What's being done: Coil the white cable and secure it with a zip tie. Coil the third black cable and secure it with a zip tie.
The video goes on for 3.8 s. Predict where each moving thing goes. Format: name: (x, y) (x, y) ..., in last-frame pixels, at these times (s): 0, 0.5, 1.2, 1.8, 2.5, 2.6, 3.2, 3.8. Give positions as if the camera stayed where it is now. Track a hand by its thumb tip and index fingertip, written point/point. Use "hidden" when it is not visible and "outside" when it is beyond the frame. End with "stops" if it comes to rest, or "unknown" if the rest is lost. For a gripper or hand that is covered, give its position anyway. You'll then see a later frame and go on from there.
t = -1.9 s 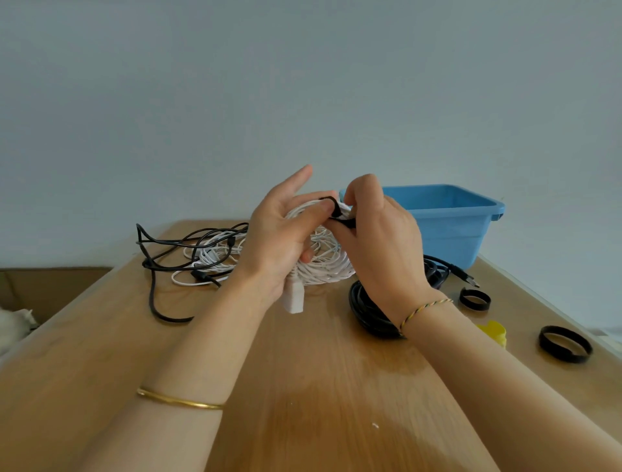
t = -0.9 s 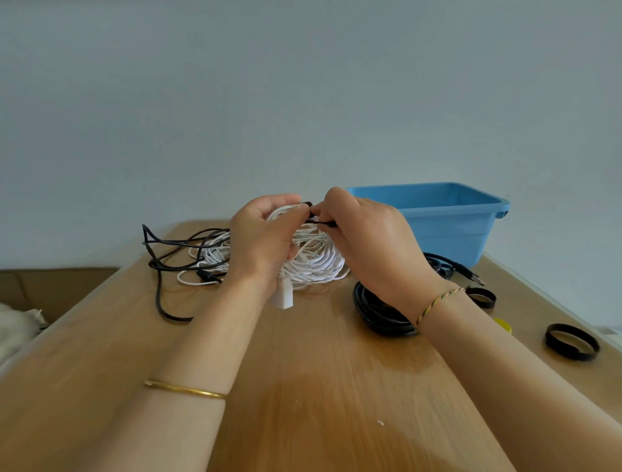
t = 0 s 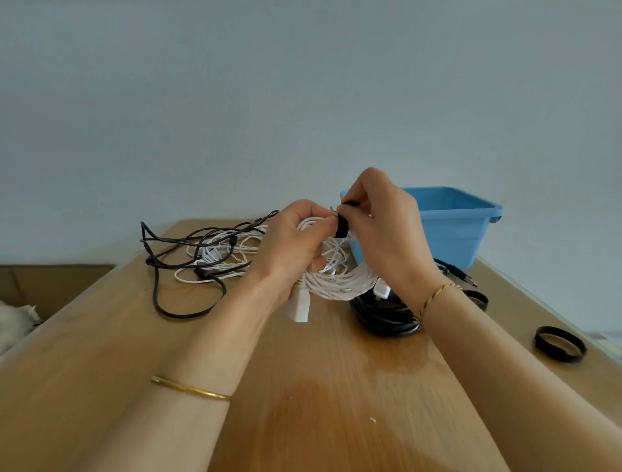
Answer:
coiled white extension cord: (335, 267) (333, 259) (336, 262) (322, 227) (419, 245) (422, 253) (385, 254) (385, 254)
black velcro cable tie: (342, 222) (343, 207) (346, 222) (311, 184) (387, 225) (393, 237) (388, 240) (384, 242)
black USB cable: (189, 259) (189, 259) (189, 259) (189, 259) (189, 259) (189, 259) (201, 246) (198, 245)
left hand: (333, 223)/(334, 225) (340, 221)/(337, 213) (343, 228)/(328, 212) (309, 194)/(290, 185) (364, 232)/(373, 225) (365, 243)/(368, 232) (251, 261)/(252, 253) (214, 272)/(216, 266)
right hand: (343, 202)/(349, 201) (342, 194)/(342, 188) (344, 206)/(348, 246) (357, 194)/(351, 226) (412, 223)/(422, 238) (419, 229)/(437, 241) (340, 212)/(343, 212) (256, 270)/(258, 270)

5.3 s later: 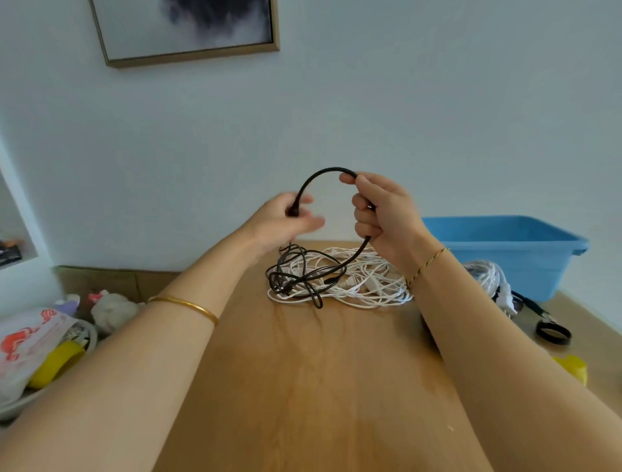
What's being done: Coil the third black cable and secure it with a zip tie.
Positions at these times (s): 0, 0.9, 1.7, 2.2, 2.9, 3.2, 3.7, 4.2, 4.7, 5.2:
black USB cable: (316, 268) (286, 234) (329, 346) (335, 340) (329, 313) (326, 309) (326, 306) (336, 292) (331, 277) (312, 307)
left hand: (323, 222)/(314, 200) (223, 184)/(221, 181) (343, 312)/(325, 316) (340, 232)/(354, 248) (262, 204)/(273, 200) (272, 202)/(272, 193) (294, 194)/(281, 170) (326, 226)/(330, 233) (321, 196)/(352, 195) (278, 200)/(272, 178)
right hand: (358, 181)/(343, 180) (346, 221)/(334, 214) (385, 218)/(373, 210) (365, 228)/(357, 218) (349, 254)/(352, 261) (339, 265)/(330, 262) (339, 293)/(325, 295) (348, 231)/(344, 231) (329, 251)/(324, 254) (313, 292)/(327, 289)

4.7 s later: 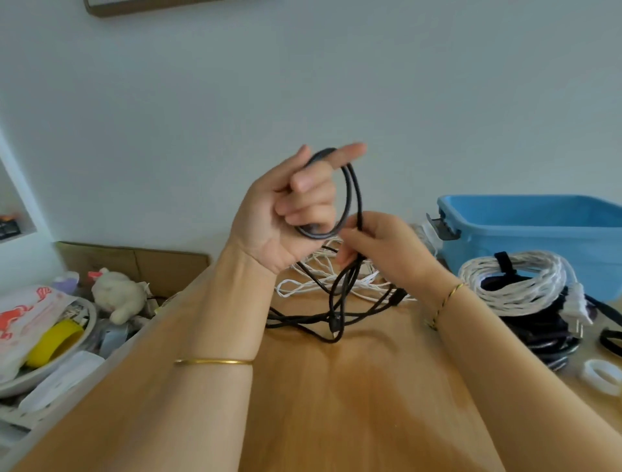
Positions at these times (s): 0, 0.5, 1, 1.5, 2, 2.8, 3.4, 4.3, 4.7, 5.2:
black USB cable: (342, 272) (314, 314) (338, 304) (335, 274) (351, 281) (345, 285) (315, 248) (326, 255) (350, 241) (342, 283)
left hand: (331, 157)/(374, 157) (276, 165)/(269, 138) (338, 218)/(316, 243) (306, 159)/(339, 181) (273, 145)/(306, 152) (297, 197)/(289, 214) (278, 156)/(269, 185) (299, 151)/(288, 178) (243, 136)/(243, 161) (277, 144)/(269, 174)
right hand: (339, 233)/(333, 237) (317, 284)/(336, 281) (326, 208)/(332, 210) (338, 234)/(337, 222) (352, 206)/(340, 209) (342, 236)/(337, 233) (363, 228)/(353, 228) (335, 221)/(337, 220) (393, 245)/(383, 239) (372, 203)/(355, 202)

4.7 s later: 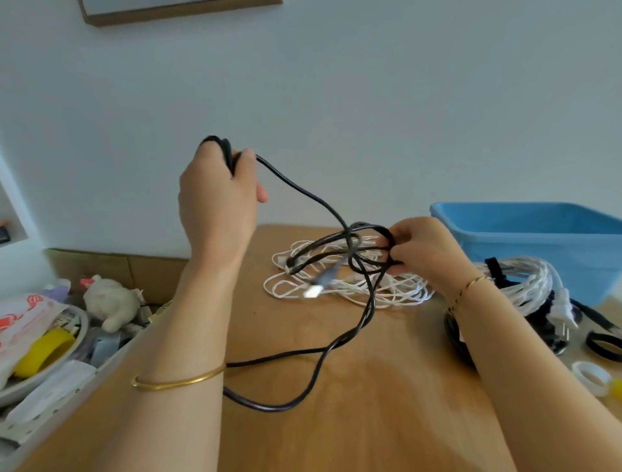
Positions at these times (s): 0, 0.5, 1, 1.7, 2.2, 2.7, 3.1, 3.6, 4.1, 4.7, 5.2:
black USB cable: (345, 248) (338, 290) (323, 238) (302, 246) (331, 256) (315, 229) (272, 226) (305, 240) (261, 208) (274, 222) (309, 232)
left hand: (242, 147)/(241, 171) (274, 154)/(267, 183) (320, 168)/(352, 192) (288, 188)/(281, 194) (323, 239)/(312, 257) (303, 167)/(346, 186) (273, 178)/(285, 188) (304, 217)/(298, 227) (241, 160)/(280, 157) (273, 179)/(282, 185) (319, 246)/(307, 240)
right hand: (387, 252)/(377, 247) (366, 211)/(350, 210) (361, 201)/(347, 207) (295, 243)/(289, 251) (325, 218)/(335, 217) (319, 265)/(314, 262) (296, 296)/(302, 292) (322, 245)/(316, 236) (325, 245)/(320, 253) (292, 274)/(307, 277) (344, 229)/(340, 230)

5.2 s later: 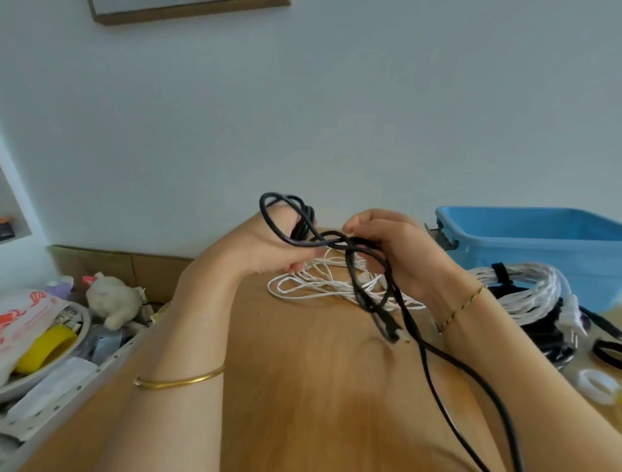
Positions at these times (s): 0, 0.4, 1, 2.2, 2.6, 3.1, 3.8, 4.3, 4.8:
black USB cable: (316, 234) (289, 158) outside (324, 220) (324, 238) (300, 211) (323, 255) (290, 227) (297, 206)
left hand: (326, 247)/(313, 242) (297, 166)/(284, 154) outside (316, 242)/(309, 257) (320, 199)/(365, 200) (301, 184)/(313, 196) (343, 272)/(332, 283) (275, 181)/(308, 191) (318, 210)/(324, 235)
right hand: (351, 231)/(347, 232) (344, 253)/(334, 259) (383, 294)/(376, 302) (382, 213)/(361, 216) (357, 235)/(341, 243) (317, 337)/(318, 317) (374, 230)/(349, 222) (348, 287)/(334, 284) (329, 303)/(332, 305)

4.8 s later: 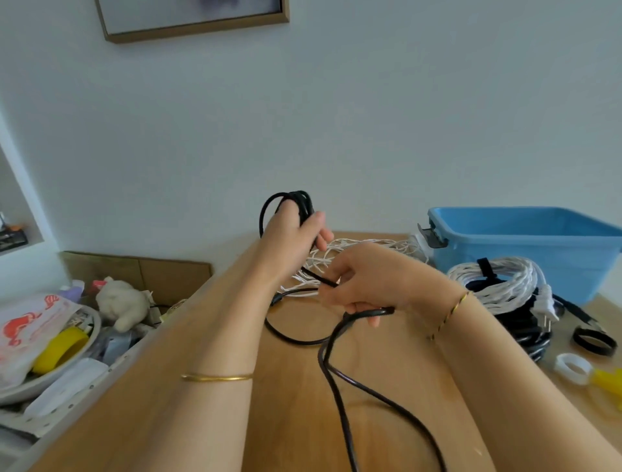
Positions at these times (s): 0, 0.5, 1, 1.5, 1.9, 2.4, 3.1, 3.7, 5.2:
black USB cable: (296, 209) (323, 241) (322, 261) (323, 273) (326, 283) (324, 259) (304, 218) (335, 247) (333, 231)
left hand: (316, 212)/(322, 235) (341, 255)/(331, 267) (343, 246)/(342, 270) (350, 239)/(361, 271) (341, 259)/(354, 281) (328, 235)/(348, 240) (320, 219)/(329, 228) (367, 260)/(349, 264) (363, 234)/(343, 249)
right hand: (326, 294)/(329, 297) (365, 265)/(356, 259) (351, 246)/(343, 249) (351, 230)/(342, 232) (352, 241)/(349, 235) (355, 250)/(344, 262) (346, 288)/(344, 299) (355, 233)/(358, 234) (388, 182)/(370, 207)

